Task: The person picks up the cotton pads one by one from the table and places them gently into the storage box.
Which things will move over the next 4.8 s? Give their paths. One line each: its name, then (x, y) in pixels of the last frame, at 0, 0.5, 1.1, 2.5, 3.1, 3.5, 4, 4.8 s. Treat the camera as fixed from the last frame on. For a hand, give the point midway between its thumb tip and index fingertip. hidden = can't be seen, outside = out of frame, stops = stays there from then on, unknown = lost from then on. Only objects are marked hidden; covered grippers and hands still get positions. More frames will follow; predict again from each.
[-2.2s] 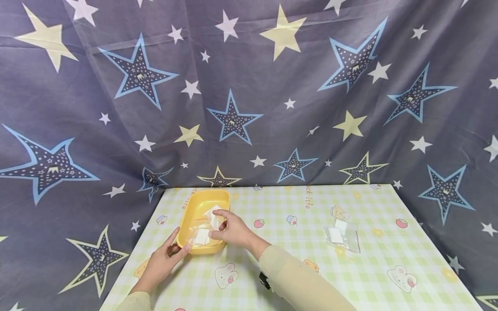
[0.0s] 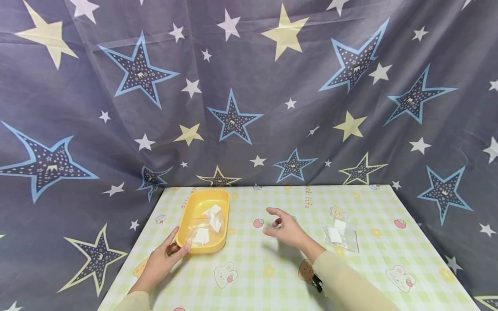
right hand: (258, 217) (272, 220) (298, 222) (342, 237) (334, 235) stops

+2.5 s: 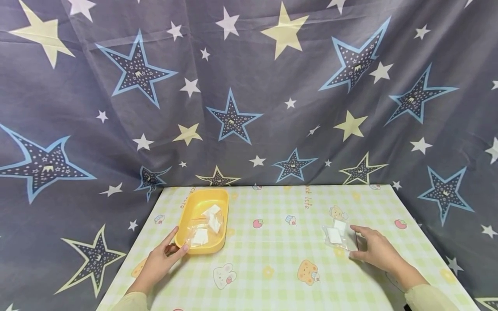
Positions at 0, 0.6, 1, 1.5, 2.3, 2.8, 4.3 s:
cotton pad in clear bag: (337, 237) (337, 237) (337, 237) (337, 236) (336, 238) (336, 239) (321, 233)
right hand: (342, 238) (334, 236) (334, 236) (334, 236) (332, 238) (332, 237) (321, 225)

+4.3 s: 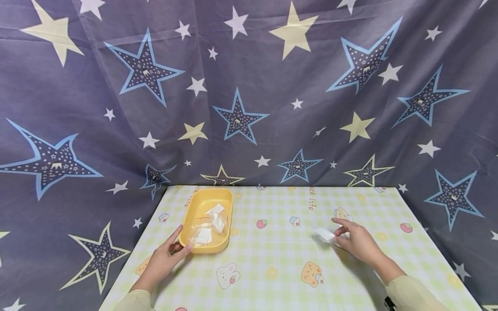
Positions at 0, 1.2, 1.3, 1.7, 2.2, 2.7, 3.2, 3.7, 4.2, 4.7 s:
cotton pad in clear bag: (326, 235) (270, 222) (264, 222) (243, 224) (230, 221) (218, 223) (211, 225) stops
right hand: (326, 226) (271, 214) (264, 213) (243, 214) (230, 210) (221, 211) (211, 217) (219, 215) (243, 212) (311, 210)

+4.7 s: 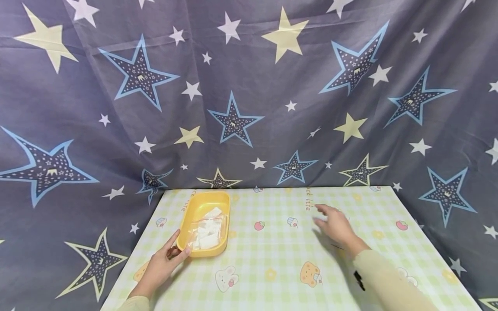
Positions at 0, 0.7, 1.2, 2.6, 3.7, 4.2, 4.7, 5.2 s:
cotton pad in clear bag: (341, 232) (341, 232) (341, 232) (341, 232) (341, 233) (340, 234) (334, 234) (318, 231)
right hand: (307, 211) (349, 222) (341, 223) (337, 226) (336, 226) (336, 226) (331, 225) (316, 221)

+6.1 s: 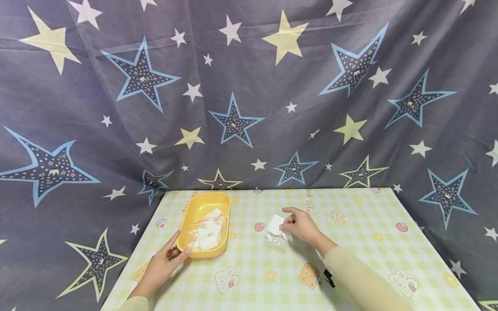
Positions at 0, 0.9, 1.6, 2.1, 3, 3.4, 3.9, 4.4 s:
cotton pad in clear bag: (276, 227) (241, 218) (213, 222) (210, 220) (207, 219) stops
right hand: (275, 216) (240, 208) (216, 212) (214, 211) (212, 210) (215, 210) (233, 209) (277, 208)

